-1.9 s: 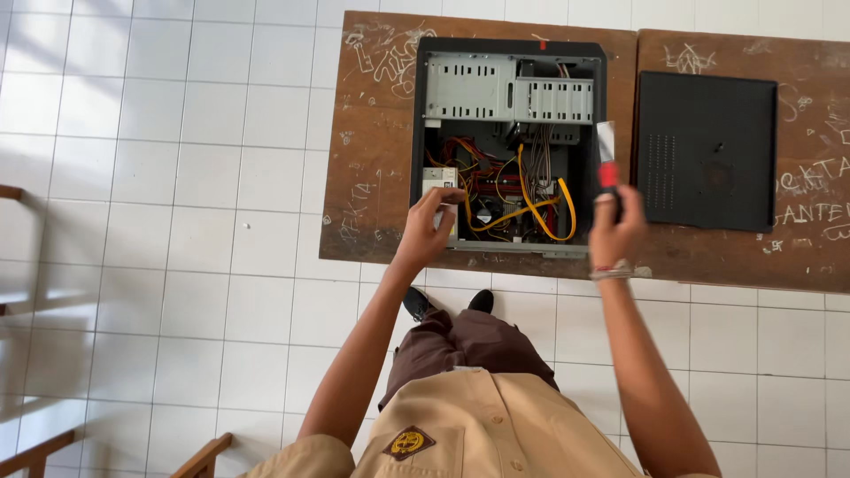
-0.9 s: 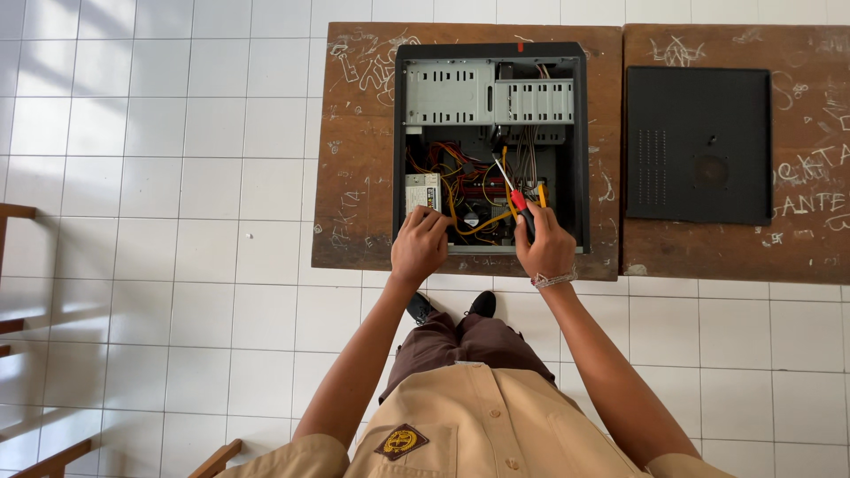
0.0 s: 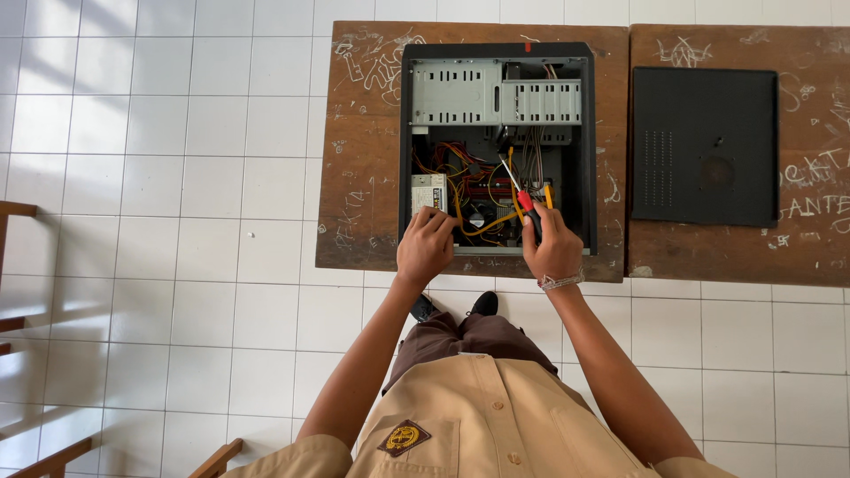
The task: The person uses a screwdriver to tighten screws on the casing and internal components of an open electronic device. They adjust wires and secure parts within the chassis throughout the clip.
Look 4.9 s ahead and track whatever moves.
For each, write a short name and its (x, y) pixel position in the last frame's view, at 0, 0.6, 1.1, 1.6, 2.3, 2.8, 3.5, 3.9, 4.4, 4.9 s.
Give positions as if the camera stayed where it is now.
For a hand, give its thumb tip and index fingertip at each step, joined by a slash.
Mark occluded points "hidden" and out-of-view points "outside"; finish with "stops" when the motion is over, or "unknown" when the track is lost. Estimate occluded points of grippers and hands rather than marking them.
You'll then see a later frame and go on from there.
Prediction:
red and black screwdriver: (525, 200) (523, 201) (524, 201) (525, 199) (438, 297) (417, 303) stops
left hand: (447, 228)/(458, 225) (447, 227)/(458, 224) (447, 227)/(458, 225) (438, 227)/(456, 217) (403, 282)/(403, 266) (408, 276)/(410, 264) (408, 274)/(408, 261) (409, 272)/(409, 259) (409, 270)/(409, 260) (415, 276)/(411, 265)
right hand: (527, 216)/(534, 206) (526, 216)/(532, 205) (526, 216)/(533, 206) (526, 215)/(533, 203) (441, 310)/(442, 301) (419, 313)/(418, 304) (415, 309)/(412, 303) (416, 308)/(408, 302) (419, 308)/(404, 304) (410, 307)/(415, 295)

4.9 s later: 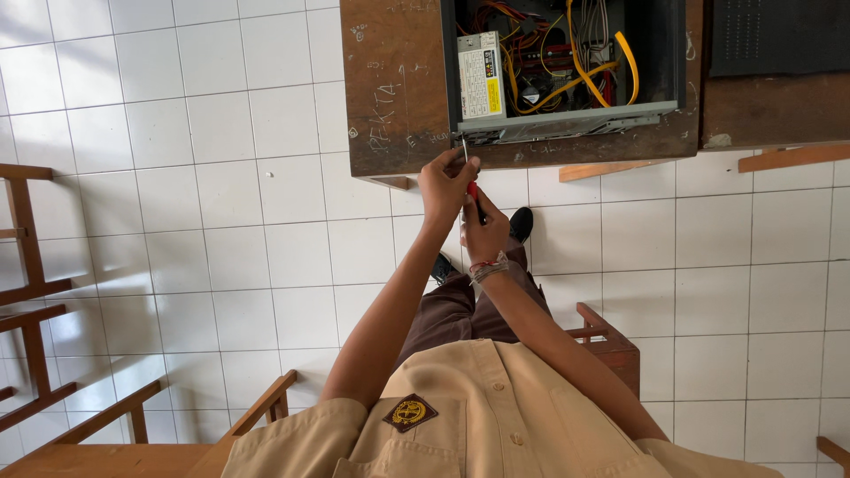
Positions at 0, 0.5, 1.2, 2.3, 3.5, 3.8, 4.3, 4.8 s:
left hand: (471, 161)/(463, 152) (472, 159)/(465, 148) (468, 159)/(464, 159) (480, 179)/(469, 170) (470, 183)/(469, 178) (465, 180)/(472, 174) (477, 183)/(466, 179) (466, 185)/(472, 177)
right hand: (467, 197)/(469, 186) (469, 202)/(456, 199) (450, 209)/(465, 209) (476, 206)/(470, 208) (475, 210)/(465, 216) (471, 215)/(467, 214) (466, 214)/(470, 213) (465, 224)/(472, 214)

